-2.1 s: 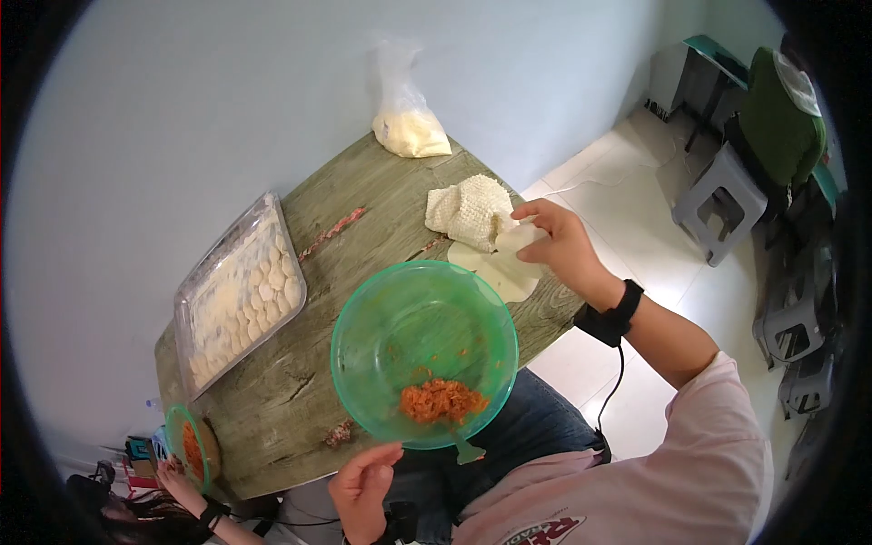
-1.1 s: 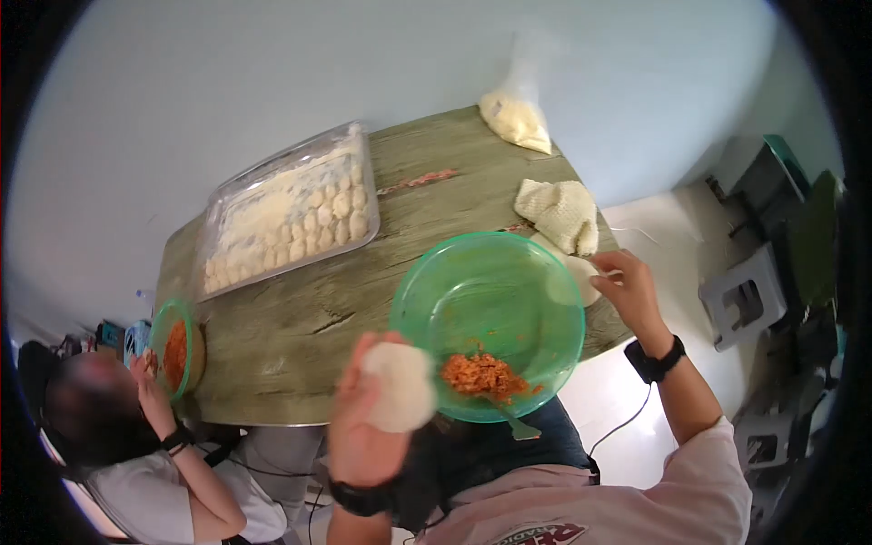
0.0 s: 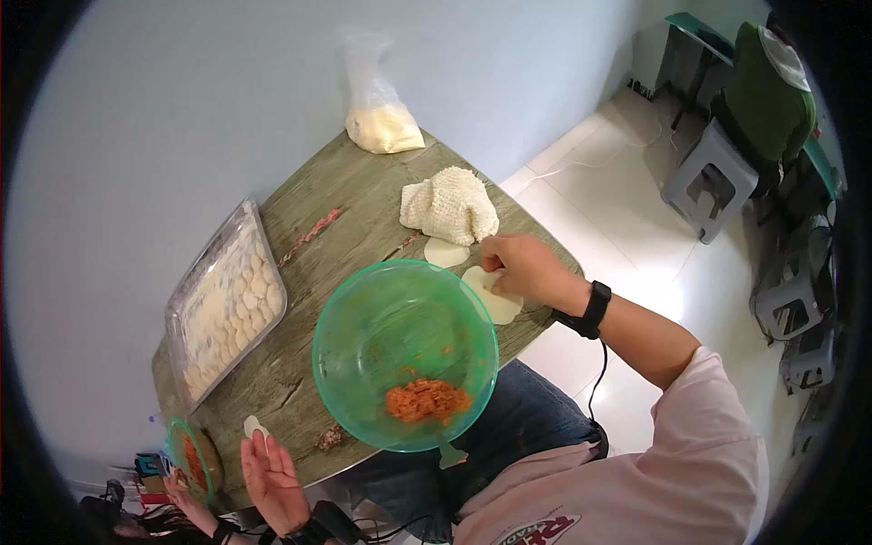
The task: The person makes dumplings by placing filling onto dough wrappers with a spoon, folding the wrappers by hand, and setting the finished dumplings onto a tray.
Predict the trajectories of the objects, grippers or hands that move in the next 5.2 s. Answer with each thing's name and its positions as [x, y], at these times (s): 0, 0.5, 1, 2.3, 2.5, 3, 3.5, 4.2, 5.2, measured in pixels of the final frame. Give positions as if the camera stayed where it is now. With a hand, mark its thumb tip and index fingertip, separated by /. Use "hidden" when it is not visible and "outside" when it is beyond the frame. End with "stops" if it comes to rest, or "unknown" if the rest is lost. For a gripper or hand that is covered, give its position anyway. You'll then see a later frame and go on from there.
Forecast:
round dough wrapper for dumpling: [489, 289] [487, 288] [499, 282] [338, 448] [346, 451] [348, 445] [349, 444] [365, 427] [381, 429]
metal spoon: [443, 440] [443, 440] [443, 440] [411, 423] [395, 408] [367, 411] [390, 411] [352, 432] [389, 462]
left hand: [247, 462]/[243, 438] [267, 453]/[263, 428] [275, 452]/[272, 428] [316, 460]/[331, 428] [318, 463]/[338, 431] [321, 457]/[341, 425] [321, 457]/[339, 423] [326, 441]/[362, 401] [329, 445]/[365, 415]
right hand: [495, 289]/[491, 267] [485, 281]/[484, 269] [505, 280]/[502, 277] [442, 449]/[425, 444] [410, 410]/[407, 399] [392, 410]/[389, 404] [412, 398]/[412, 401] [442, 436]/[427, 407] [469, 469]/[438, 467]

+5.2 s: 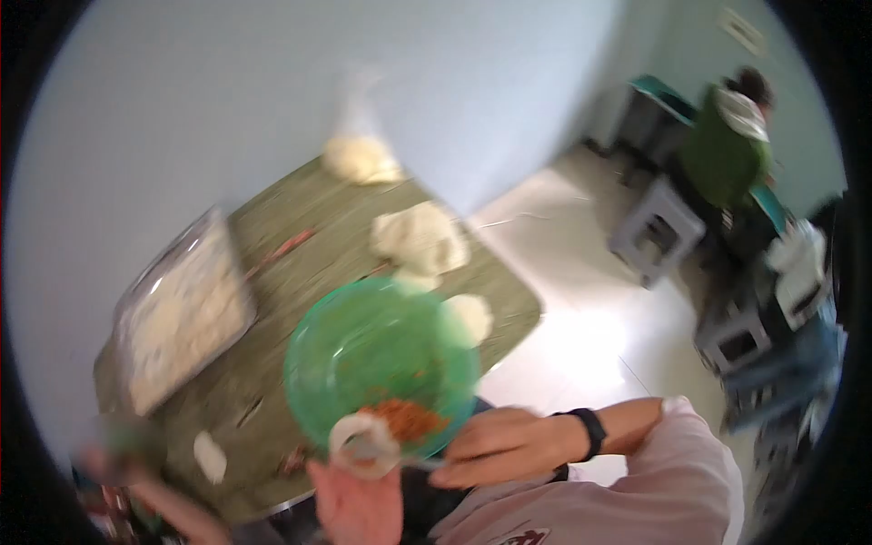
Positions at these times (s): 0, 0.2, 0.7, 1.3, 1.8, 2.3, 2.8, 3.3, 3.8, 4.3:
round dough wrapper for dumpling: [364, 446] [369, 457] [387, 448] [348, 470] [356, 470] [384, 467] [383, 469] [392, 475] stops
metal spoon: [406, 461] [444, 482] [443, 463] [406, 446] [389, 452] stops
left hand: [308, 463]/[347, 431] [308, 475]/[354, 439] [326, 468]/[370, 425] [306, 491]/[333, 450] [337, 499]/[341, 447] [363, 507]/[376, 440] [405, 518]/[378, 442] [417, 493]/[391, 452] [415, 495]/[380, 460] [412, 495]/[379, 460]
right hand: [468, 473]/[441, 471] [472, 491]/[451, 487] [494, 466]/[476, 458] [454, 473]/[428, 457] [478, 441]/[424, 455] [434, 474]/[408, 479] [431, 477]/[407, 480] [418, 486]/[398, 468] [414, 470]/[395, 448] [416, 462]/[404, 451]

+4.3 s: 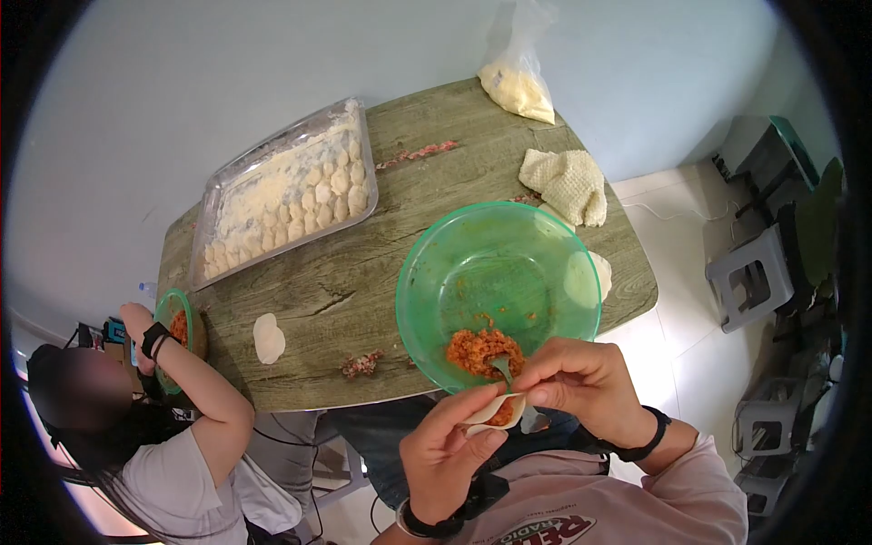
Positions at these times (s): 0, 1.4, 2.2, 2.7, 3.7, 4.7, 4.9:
round dough wrapper for dumpling: [496, 413] [494, 411] [499, 416] [496, 415] [507, 407] stops
right hand: [529, 398]/[520, 383] [524, 403]/[519, 394] [523, 403]/[527, 393] [530, 403]/[528, 393] [522, 424]/[511, 384] [517, 423]/[508, 393] [516, 423]/[506, 394]

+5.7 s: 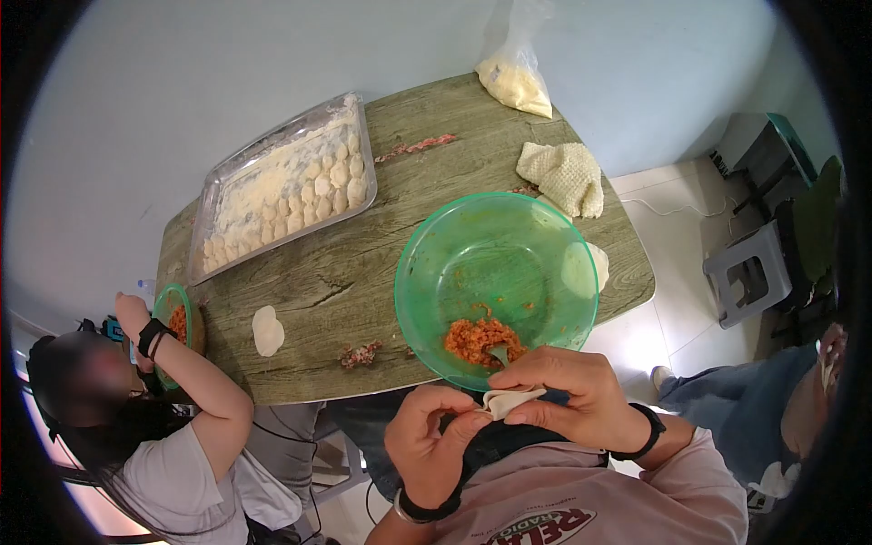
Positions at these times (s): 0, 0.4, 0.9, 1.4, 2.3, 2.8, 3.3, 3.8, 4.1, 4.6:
round dough wrapper for dumpling: [512, 401] [513, 402] [506, 409] [503, 411] [497, 416] [505, 413] [497, 405] [428, 395] [467, 414] [472, 414]
left hand: [491, 413]/[470, 401] [488, 411]/[478, 393] [484, 414]/[474, 406] [477, 418]/[467, 405] [481, 418]/[470, 408] [490, 416]/[481, 409] [502, 419]/[480, 384] [426, 411]/[407, 384] [466, 423]/[451, 397] [477, 425]/[463, 396]
right hand: [510, 422]/[499, 383] [508, 424]/[497, 381] [501, 429]/[491, 389] [499, 430]/[486, 383] [489, 437]/[472, 391] [494, 433]/[472, 384] [504, 416]/[500, 384] [516, 390]/[510, 367] [496, 410]/[492, 397] [494, 407]/[495, 397]

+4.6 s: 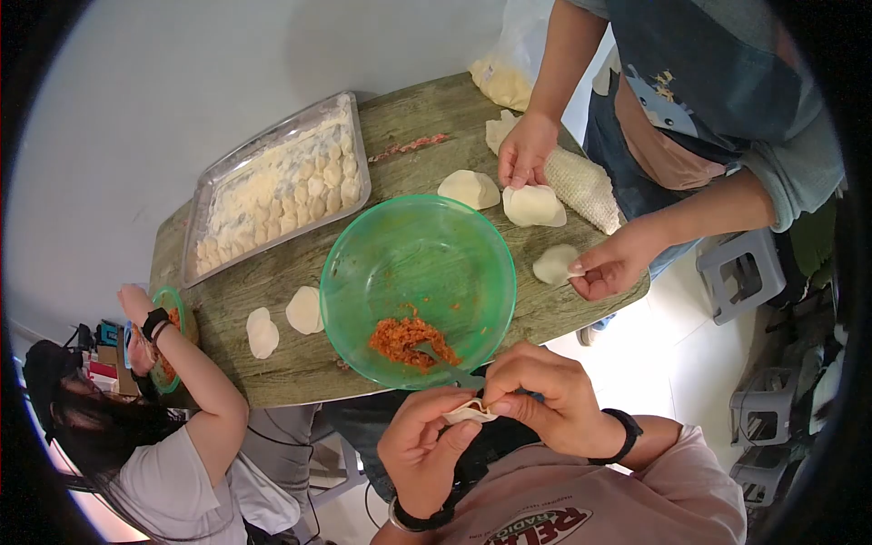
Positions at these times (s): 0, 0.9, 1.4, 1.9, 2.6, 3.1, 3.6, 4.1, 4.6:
round dough wrapper for dumpling: [470, 413] [472, 402] [461, 394] [483, 411] [481, 418] [475, 421] [477, 422] [484, 411] [478, 403]
left hand: [475, 424]/[461, 395] [465, 422]/[448, 390] [446, 415]/[441, 381] [475, 428]/[467, 395] [474, 425]/[470, 403] [473, 430]/[466, 407] [481, 430]/[472, 411] [471, 423]/[467, 408] [466, 420]/[458, 405]
right hand: [492, 406]/[493, 396] [511, 404]/[496, 366] [512, 424]/[506, 375] [518, 397]/[499, 388] [505, 414]/[500, 400] [495, 421]/[486, 406] [495, 418]/[491, 405] [493, 418]/[493, 407] [483, 426]/[472, 378]

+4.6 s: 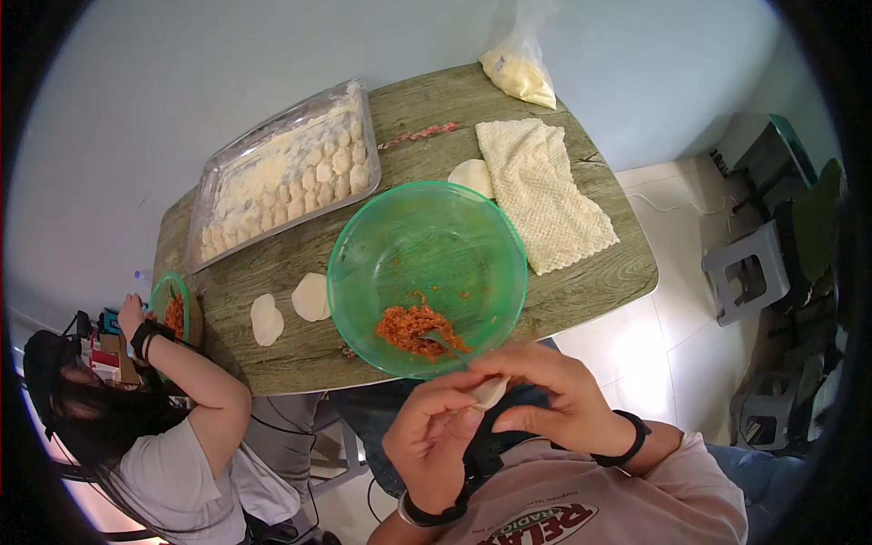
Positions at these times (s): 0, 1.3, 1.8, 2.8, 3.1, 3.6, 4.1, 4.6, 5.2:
round dough wrapper for dumpling: [490, 392] [505, 397] [508, 403] [463, 454] [452, 462] [440, 463] [411, 447] [490, 465] [489, 463]
left hand: [477, 410]/[470, 395] [477, 404]/[468, 397] [469, 413]/[464, 406] [454, 454]/[447, 374] [434, 449]/[450, 381] [432, 452]/[430, 419] [358, 440]/[422, 413] [440, 438]/[515, 424] [454, 439]/[515, 415]
right hand: [495, 416]/[485, 366] [507, 414]/[498, 380] [514, 417]/[503, 387] [475, 454]/[459, 441] [469, 455]/[455, 440] [460, 462]/[450, 449] [483, 476]/[470, 446] [499, 441]/[457, 429] [483, 437]/[450, 439]

